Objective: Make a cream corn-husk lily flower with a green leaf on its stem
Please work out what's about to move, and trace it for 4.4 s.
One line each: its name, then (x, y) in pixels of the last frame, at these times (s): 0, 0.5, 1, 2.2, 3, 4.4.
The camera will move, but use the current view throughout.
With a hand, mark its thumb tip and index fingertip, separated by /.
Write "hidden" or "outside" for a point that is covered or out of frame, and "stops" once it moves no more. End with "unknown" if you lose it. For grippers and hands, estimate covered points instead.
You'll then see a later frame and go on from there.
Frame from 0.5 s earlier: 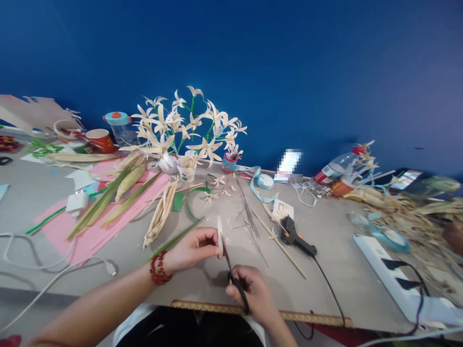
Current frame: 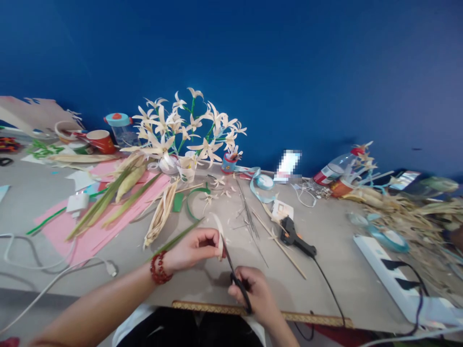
black-handled scissors: (234, 276) (236, 273) (262, 252) (229, 238) (229, 241) (228, 242)
cream corn-husk petal: (220, 235) (221, 237) (219, 238) (215, 232) (199, 209) (202, 213)
left hand: (225, 252)/(218, 253) (223, 248)/(215, 249) (218, 243)/(212, 248) (216, 228)/(215, 233) (200, 207)/(200, 214) (205, 213)/(205, 221)
right hand: (228, 289)/(245, 292) (229, 281)/(246, 290) (241, 270)/(241, 259) (221, 243)/(225, 238) (228, 254)/(235, 256) (224, 251)/(233, 255)

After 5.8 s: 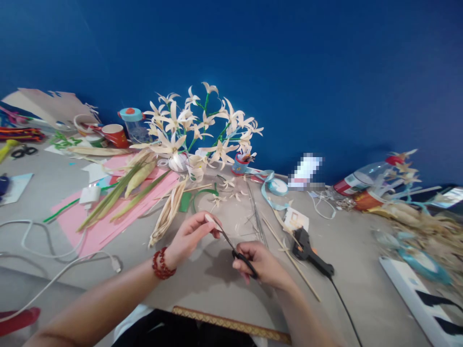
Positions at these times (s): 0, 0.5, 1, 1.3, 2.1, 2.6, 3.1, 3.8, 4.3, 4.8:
black-handled scissors: (235, 251) (235, 251) (233, 251) (233, 251) (235, 249) (242, 241) (243, 241) (233, 246) (233, 266) (233, 266)
cream corn-husk petal: (213, 223) (218, 228) (219, 230) (219, 230) (219, 234) (226, 242) (229, 249) (218, 220) (227, 242) (225, 239)
left hand: (214, 223)/(218, 229) (224, 233)/(220, 242) (225, 236)/(220, 244) (225, 236)/(219, 244) (225, 237)/(223, 249) (231, 249)/(227, 258) (224, 246)/(235, 244) (219, 220)/(216, 221) (226, 239)/(220, 245) (227, 238)/(222, 243)
right hand: (230, 263)/(244, 267) (234, 264)/(239, 266) (228, 266)/(242, 266) (228, 264)/(242, 266) (230, 262)/(243, 264) (228, 253)/(233, 253) (231, 255)/(233, 255) (237, 255)/(245, 251) (237, 247)/(232, 230) (229, 240)/(232, 245)

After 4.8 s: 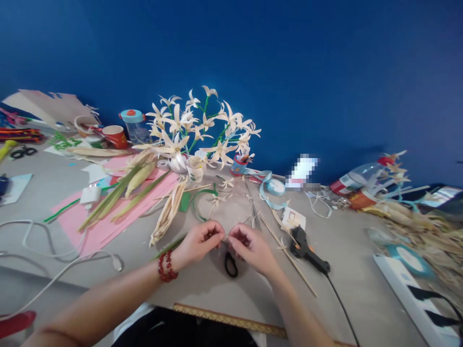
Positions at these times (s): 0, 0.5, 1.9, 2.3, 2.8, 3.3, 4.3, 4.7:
right hand: (228, 237)/(231, 243) (227, 242)/(229, 247) (233, 238)/(234, 245) (228, 241)/(229, 244) (231, 238)/(230, 237) (241, 233)/(238, 235) (238, 234)/(237, 239) (235, 236)/(233, 239)

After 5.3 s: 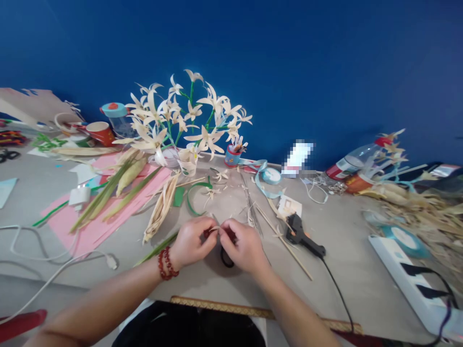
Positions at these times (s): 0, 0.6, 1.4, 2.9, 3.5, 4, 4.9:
cream corn-husk petal: (217, 228) (219, 230) (218, 230) (215, 222) (220, 228) (228, 225) (221, 234)
left hand: (215, 231)/(215, 237) (213, 227)/(214, 229) (216, 232)/(217, 239) (209, 224)/(207, 233) (217, 224)/(219, 226) (212, 221)/(209, 228) (219, 234)/(215, 238)
right hand: (221, 231)/(222, 235) (227, 229)/(226, 234) (222, 231)/(221, 235) (225, 233)/(217, 224) (224, 225)/(224, 226) (235, 222)/(236, 220) (226, 230)/(227, 226)

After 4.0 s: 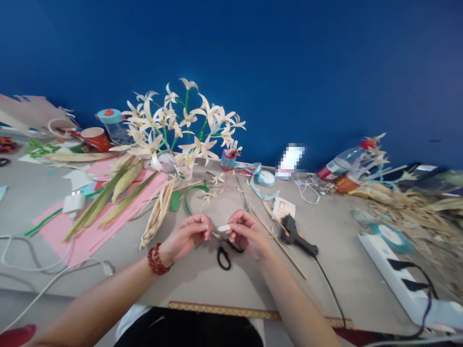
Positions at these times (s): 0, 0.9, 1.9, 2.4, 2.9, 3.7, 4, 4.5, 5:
cream corn-husk petal: (224, 228) (217, 238) (231, 215) (229, 191) (235, 188) hidden hidden hidden hidden
left hand: (209, 225)/(206, 232) (215, 238)/(211, 242) (214, 232)/(212, 236) (221, 242)/(216, 248) stops
right hand: (231, 225)/(231, 223) (222, 233)/(223, 229) (240, 213)/(237, 212) (236, 192)/(232, 190) (236, 191)/(233, 191) (248, 186)/(249, 179) (248, 187)/(248, 180) (233, 185)/(234, 185) (233, 180)/(233, 173)

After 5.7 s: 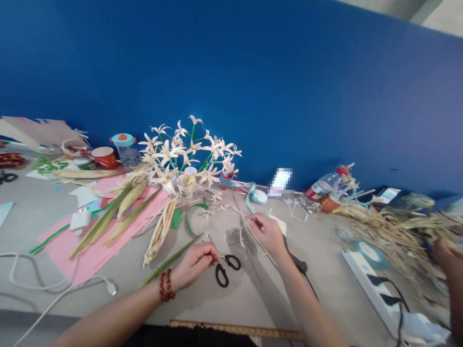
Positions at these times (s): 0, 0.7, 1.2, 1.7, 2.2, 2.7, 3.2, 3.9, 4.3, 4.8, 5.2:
black-handled scissors: (223, 263) (223, 263) (223, 263) (223, 263) (223, 266) (226, 264) (232, 278) (232, 277) (235, 274) (230, 275) (231, 275)
cream corn-husk strip: (247, 222) (240, 262) (253, 247) (230, 247) (213, 240) (204, 238) (207, 236) (211, 237) (212, 238) (216, 234) (221, 239)
left hand: (216, 256)/(217, 265) (152, 227)/(153, 229) (206, 253)/(205, 261) (237, 256)/(231, 261) (218, 245)/(217, 248) (213, 243)/(210, 248) (216, 239)/(214, 241) (221, 242)/(218, 245) (219, 242)/(217, 244) (221, 244)/(220, 252) (224, 250)/(219, 260)
right hand: (250, 219)/(246, 221) (241, 262)/(237, 261) (254, 250)/(253, 254) (234, 266)/(234, 273) (226, 280)/(229, 275) (236, 275)/(236, 272) (232, 293)/(230, 289) (231, 286)/(230, 289) (231, 284)/(237, 288) (228, 287)/(233, 287) (230, 289)/(234, 287)

